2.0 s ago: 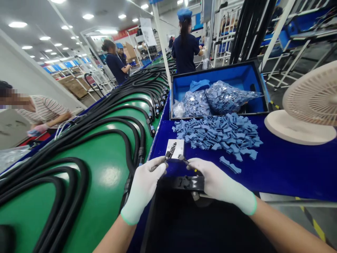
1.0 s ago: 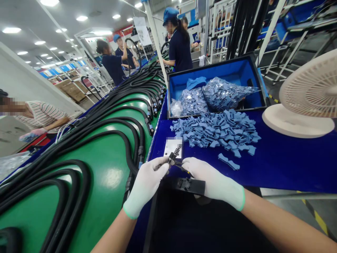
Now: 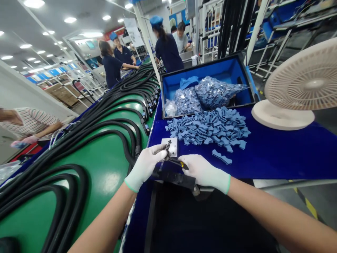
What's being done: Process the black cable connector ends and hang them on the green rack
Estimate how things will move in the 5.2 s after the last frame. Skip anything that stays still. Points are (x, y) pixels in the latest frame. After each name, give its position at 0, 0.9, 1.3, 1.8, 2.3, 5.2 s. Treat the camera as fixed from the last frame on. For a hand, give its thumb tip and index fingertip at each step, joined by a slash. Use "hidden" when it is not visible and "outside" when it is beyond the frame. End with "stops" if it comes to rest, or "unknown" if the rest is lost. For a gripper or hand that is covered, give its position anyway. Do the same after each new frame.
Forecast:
black corrugated hose with connector: (171, 177) (176, 167) (175, 173) (154, 170) (146, 132) (115, 210)
yellow and black pliers: (180, 163) (202, 159) stops
left hand: (169, 152)/(171, 146) (179, 168)/(187, 164) (178, 175)/(180, 143) (147, 156)/(148, 156) (154, 126)/(151, 126) (96, 232)/(98, 221)
right hand: (185, 169)/(183, 169) (185, 177)/(182, 156) (183, 184)/(182, 166) (197, 178)/(190, 172) (222, 155)/(220, 150) (161, 152)/(160, 151)

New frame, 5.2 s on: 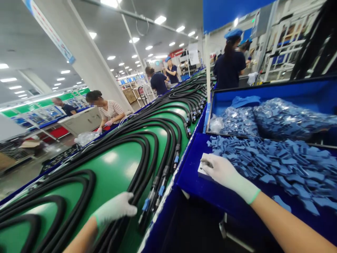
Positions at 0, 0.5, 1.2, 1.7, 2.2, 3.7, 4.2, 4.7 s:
black corrugated hose with connector: (113, 228) (162, 184) (207, 206) (214, 202) (222, 210) (219, 197) stops
yellow and black pliers: (254, 195) (254, 195) (245, 189) (231, 190) (226, 187) (233, 189) (237, 190) (231, 187)
left hand: (134, 209)/(135, 200) (148, 149)/(148, 154) (198, 189)/(199, 185) (204, 173)/(200, 168) (205, 177)/(205, 172) (221, 167)/(222, 161) (226, 169)/(225, 163) (225, 167)/(222, 160)
right hand: (205, 165)/(202, 163) (177, 234)/(169, 192) (260, 208)/(260, 207) (239, 209)/(223, 186) (230, 212)/(215, 179) (244, 210)/(236, 200) (241, 204)/(237, 201) (233, 194)/(234, 196)

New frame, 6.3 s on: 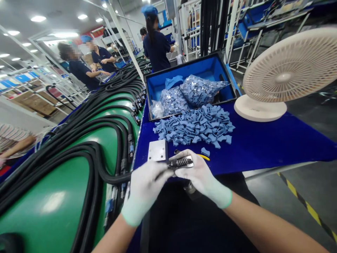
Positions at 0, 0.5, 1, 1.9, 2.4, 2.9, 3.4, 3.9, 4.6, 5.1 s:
black corrugated hose with connector: (168, 166) (146, 157) (114, 144) (125, 144) (126, 143) (78, 221) (95, 215) stops
black corrugated hose with connector: hidden hidden hidden hidden hidden hidden outside (111, 209) (161, 192) (159, 191)
yellow and black pliers: (201, 157) (201, 157) (201, 157) (201, 157) (201, 157) (201, 157) (201, 157) (201, 157) (187, 152) (156, 173)
small blue plastic clip: (205, 151) (206, 149) (206, 146) (141, 148) (137, 149) (113, 183) (78, 232) stops
right hand: (177, 174)/(178, 160) (210, 152)/(204, 153) (201, 148)/(200, 145) (148, 151)/(150, 152) (143, 153)/(151, 154) (147, 152)/(151, 153) (147, 157)/(148, 157) outside/(121, 228) (194, 161)/(192, 158) (162, 190)/(146, 180)

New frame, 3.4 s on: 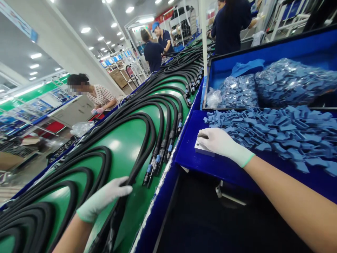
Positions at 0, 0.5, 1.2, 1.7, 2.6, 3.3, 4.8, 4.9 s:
black corrugated hose with connector: (115, 221) (168, 167) (209, 178) (214, 176) (215, 181) (215, 176) (221, 159) (220, 156)
yellow and black pliers: (259, 164) (259, 164) (250, 153) (230, 159) (223, 164) (228, 161) (291, 164) (291, 164)
right hand: (199, 139)/(198, 141) (182, 212)/(173, 186) (256, 167)/(254, 162) (224, 178)/(211, 161) (232, 171)/(223, 169) (234, 165)/(225, 162) (239, 176)/(241, 160) (240, 177)/(244, 161)

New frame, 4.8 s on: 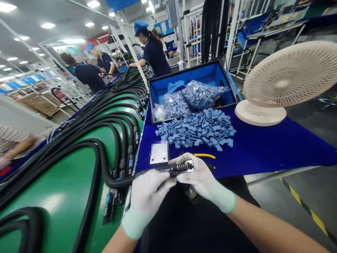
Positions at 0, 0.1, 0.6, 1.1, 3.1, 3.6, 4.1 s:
black corrugated hose with connector: (168, 170) (166, 168) (143, 170) (122, 162) outside stops
black corrugated hose with connector: hidden hidden hidden hidden (85, 237) outside (108, 205)
small blue plastic clip: hidden hidden hidden (224, 142) outside stops
left hand: (169, 178)/(168, 171) (164, 178)/(168, 181) (136, 165)/(144, 157) (128, 145)/(129, 143) (99, 195)/(94, 189) outside/(44, 242) unknown
right hand: (178, 181)/(178, 166) (178, 182)/(180, 165) (193, 165)/(189, 162) (222, 147)/(224, 144) (152, 153)/(152, 154) (149, 158)/(148, 160) (127, 241)/(116, 215)

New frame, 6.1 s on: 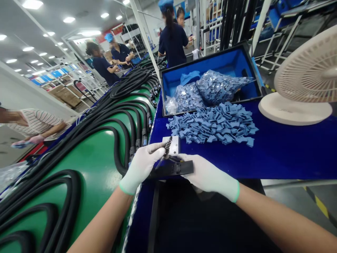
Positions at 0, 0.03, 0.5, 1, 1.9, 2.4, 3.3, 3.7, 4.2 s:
black corrugated hose with connector: (170, 169) (170, 170) (172, 171) (173, 164) (173, 159) (165, 151) (154, 137) (153, 139) (123, 203)
yellow and black pliers: (177, 159) (177, 160) (182, 160) (217, 155) (217, 155) (217, 155) hidden hidden hidden
small blue plastic clip: hidden hidden hidden hidden hidden (209, 138) (166, 141) (160, 143) (122, 205)
left hand: (166, 148)/(168, 144) (166, 149)/(168, 145) (168, 148)/(170, 144) (175, 163)/(179, 154) (181, 175)/(180, 173) unknown
right hand: (184, 171)/(178, 166) (185, 170)/(179, 168) (194, 167)/(190, 167) (187, 175)/(182, 158) (188, 179)/(186, 159) (209, 141)/(213, 140) (167, 146)/(169, 149) (159, 150)/(165, 149) (164, 149)/(162, 149)

